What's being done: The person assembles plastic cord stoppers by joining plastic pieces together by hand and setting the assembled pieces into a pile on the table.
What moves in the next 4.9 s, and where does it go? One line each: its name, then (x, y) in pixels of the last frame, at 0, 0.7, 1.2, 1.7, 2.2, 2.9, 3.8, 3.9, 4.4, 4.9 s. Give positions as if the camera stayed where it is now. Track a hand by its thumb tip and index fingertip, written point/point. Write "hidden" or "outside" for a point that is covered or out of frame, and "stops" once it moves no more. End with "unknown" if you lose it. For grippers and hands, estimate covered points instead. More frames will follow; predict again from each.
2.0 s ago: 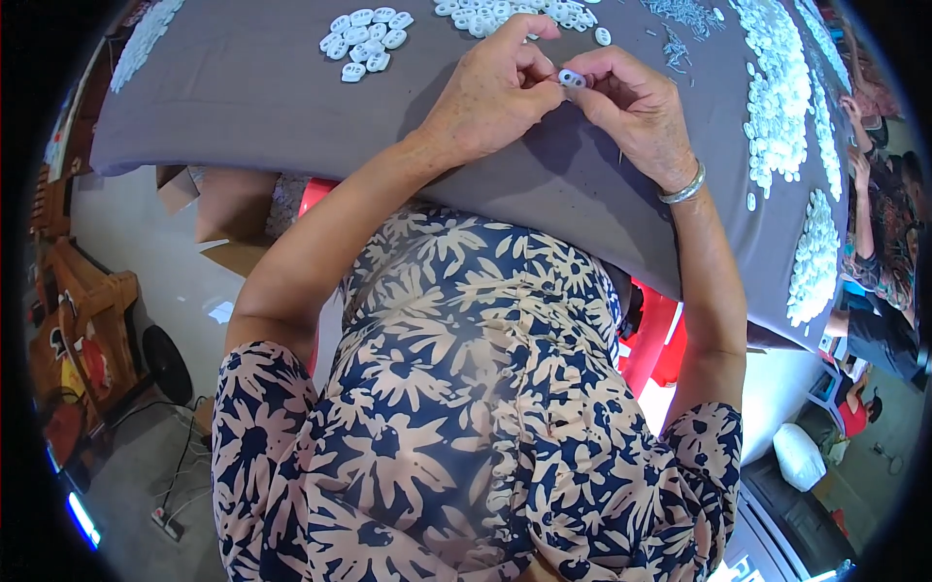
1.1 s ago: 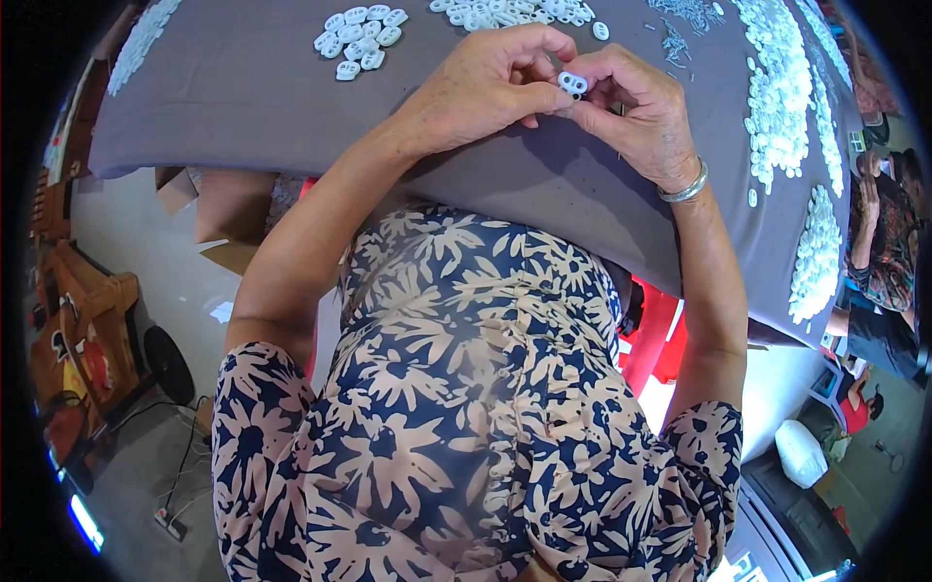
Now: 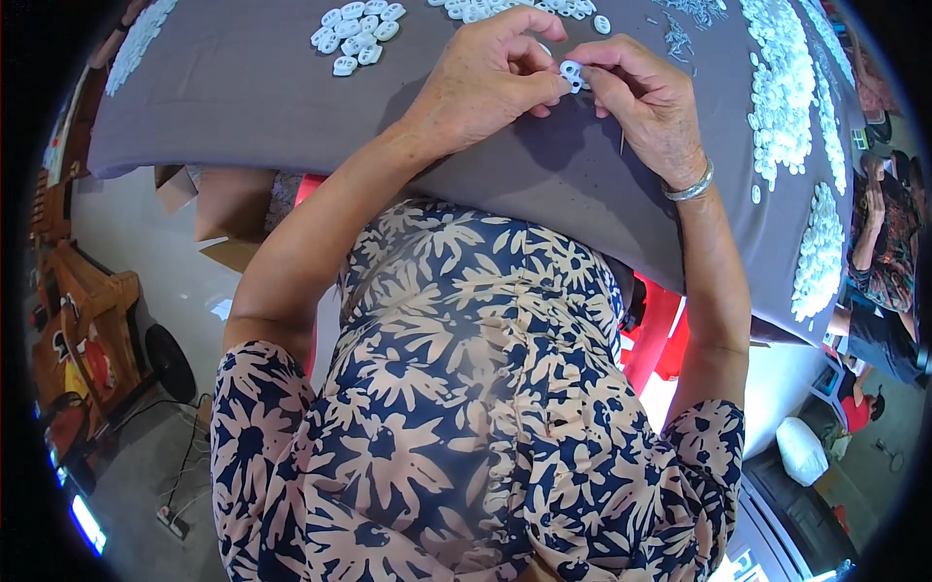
white oval two-hole cord stopper: (572, 76) (576, 78) (584, 81) (583, 86) (575, 70) (576, 73) (578, 81) (580, 82) (582, 92) (577, 98)
left hand: (563, 82)/(565, 47) (559, 83)/(566, 54) (573, 78)/(573, 68) (570, 87)/(587, 65) (556, 70)/(557, 48) (573, 76)/(573, 53) (571, 83)/(568, 62) (579, 84)/(571, 63) (578, 90)/(577, 77) (575, 89)/(575, 80)
right hand: (591, 72)/(572, 60) (570, 94)/(573, 71) (575, 91)/(574, 48) (577, 98)/(578, 63) (593, 76)/(577, 48) (589, 81)/(574, 59) (573, 96)/(572, 63) (568, 96)/(574, 62) (556, 111)/(582, 92) (555, 110)/(580, 98)

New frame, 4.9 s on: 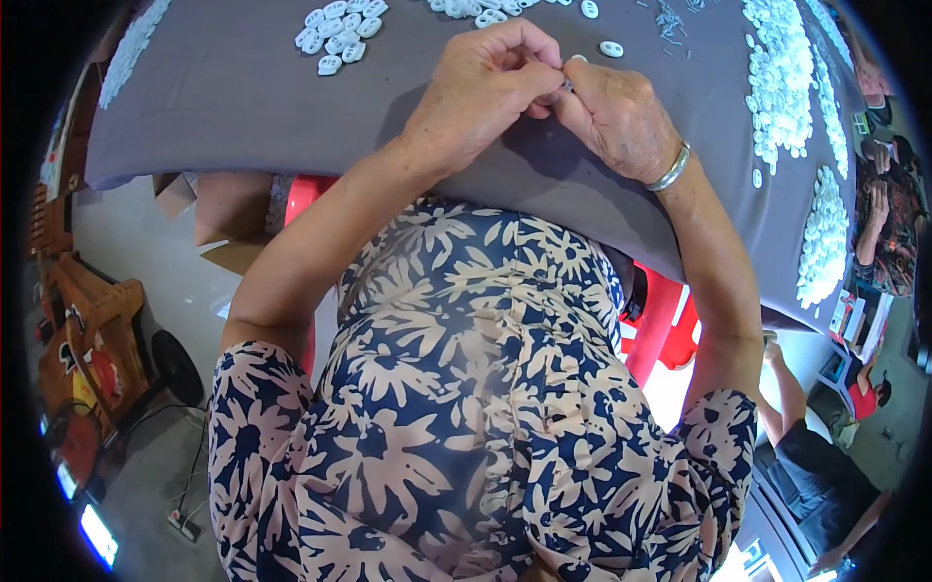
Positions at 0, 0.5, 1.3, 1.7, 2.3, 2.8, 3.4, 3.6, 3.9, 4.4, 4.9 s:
left hand: (563, 77)/(563, 67) (415, 3)/(423, 1) (504, 15)/(503, 28) outside/(487, 34) (505, 7)/(485, 54) (518, 21)/(503, 47) (563, 65)/(563, 3) (547, 62)/(569, 15) (528, 22)/(521, 2) (535, 37)/(532, 9) (530, 55)/(541, 18)
right hand: (545, 99)/(570, 86) (701, 24)/(696, 38) (625, 3)/outside (562, 24)/(559, 2) (610, 36)/(602, 26) (586, 46)/(591, 37) (556, 41)/(547, 28) (554, 36)/(542, 31) (563, 31)/(542, 23) (560, 36)/(549, 36) (556, 42)/(545, 42)

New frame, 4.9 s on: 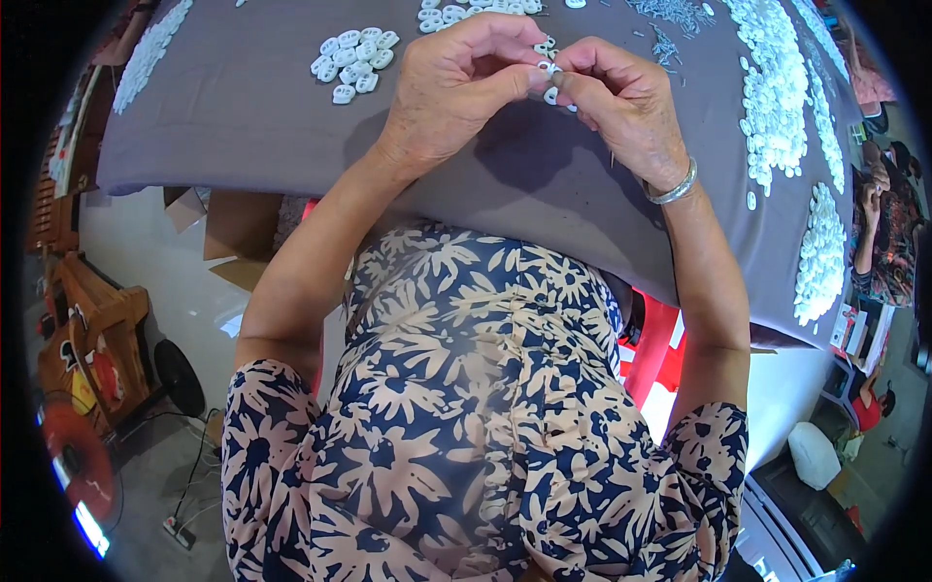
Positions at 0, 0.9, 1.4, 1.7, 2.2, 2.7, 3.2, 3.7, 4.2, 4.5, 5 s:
small white plastic stopper insert: (549, 70) (547, 79) (554, 83) (546, 74) (546, 72) (546, 71) (542, 71) (528, 69) (537, 68) (529, 64) (528, 62)
left hand: (535, 89)/(545, 55) (536, 79)/(535, 47) (549, 84)/(547, 51) (541, 75)/(535, 47) (536, 76)/(531, 47) (539, 75)/(531, 45) (537, 73)/(525, 47) (525, 69)/(509, 53) (527, 70)/(520, 51) (524, 66)/(517, 48) (518, 64)/(512, 46)
right hand: (558, 76)/(548, 75) (677, 78)/(678, 71) (646, 74)/(653, 74) (575, 53)/(564, 49) (558, 52)/(545, 50) (558, 49)/(546, 49) (548, 54)/(540, 55) (535, 53)/(530, 59) (580, 31)/(562, 38) (607, 56)/(601, 53) (570, 99)/(563, 84)

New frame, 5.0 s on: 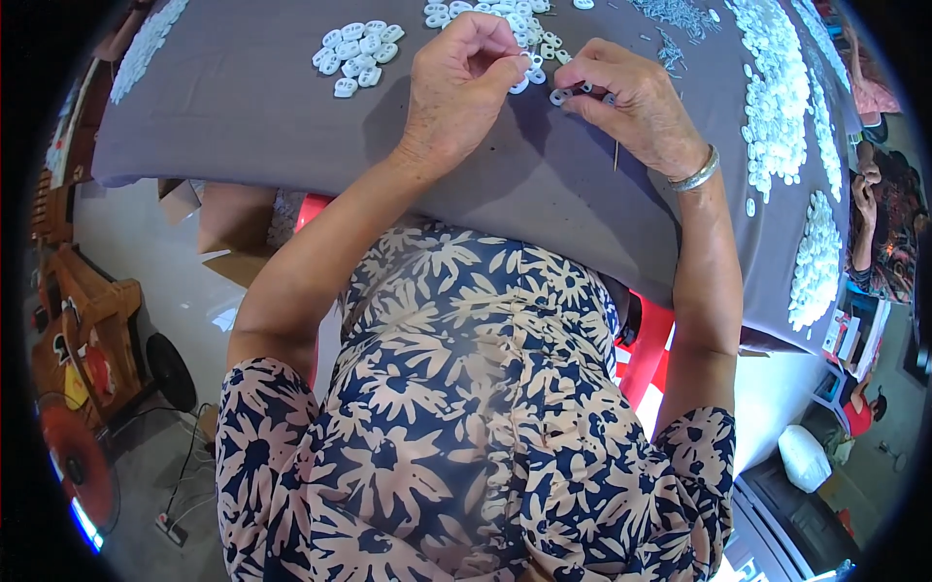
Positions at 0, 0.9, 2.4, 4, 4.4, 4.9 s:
small white plastic stopper insert: (532, 61) (539, 70) (554, 85) hidden hidden hidden
white oval two-hole stopper shell: (559, 96) (581, 57) (551, 73) hidden hidden hidden
left hand: (522, 63)/(517, 44) (536, 73)/(528, 57) (545, 87)/(539, 64) (556, 98)/(575, 75) (548, 94)/(574, 64) (391, 30)/(398, 24)
right hand: (573, 100)/(566, 84) (588, 58)/(573, 49) (566, 73)/(551, 63) (549, 114)/(571, 109) (536, 111)/(564, 103) (612, 55)/(638, 66)

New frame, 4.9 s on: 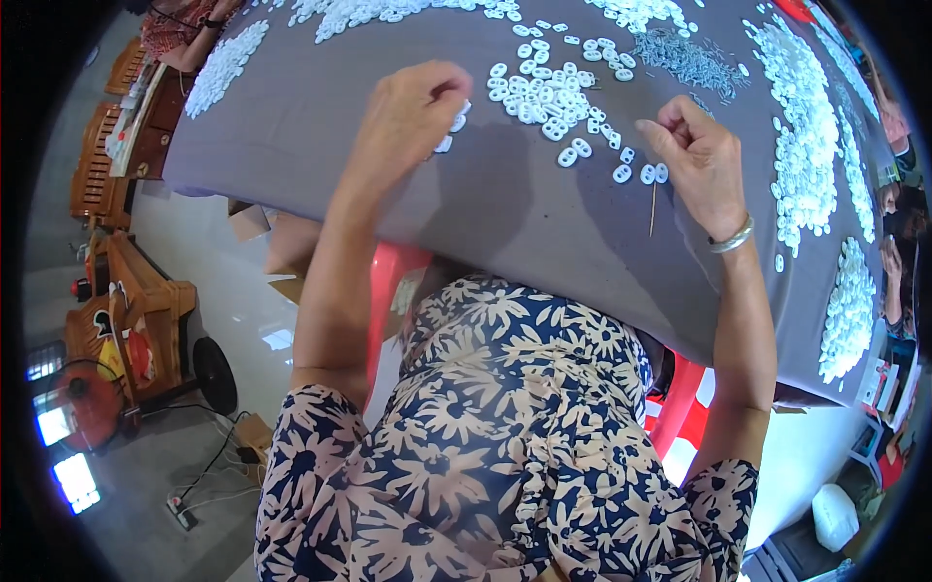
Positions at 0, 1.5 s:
left hand: (456, 99)/(463, 93) (440, 132)/(443, 119)
right hand: (646, 125)/(669, 133) (689, 151)/(695, 153)

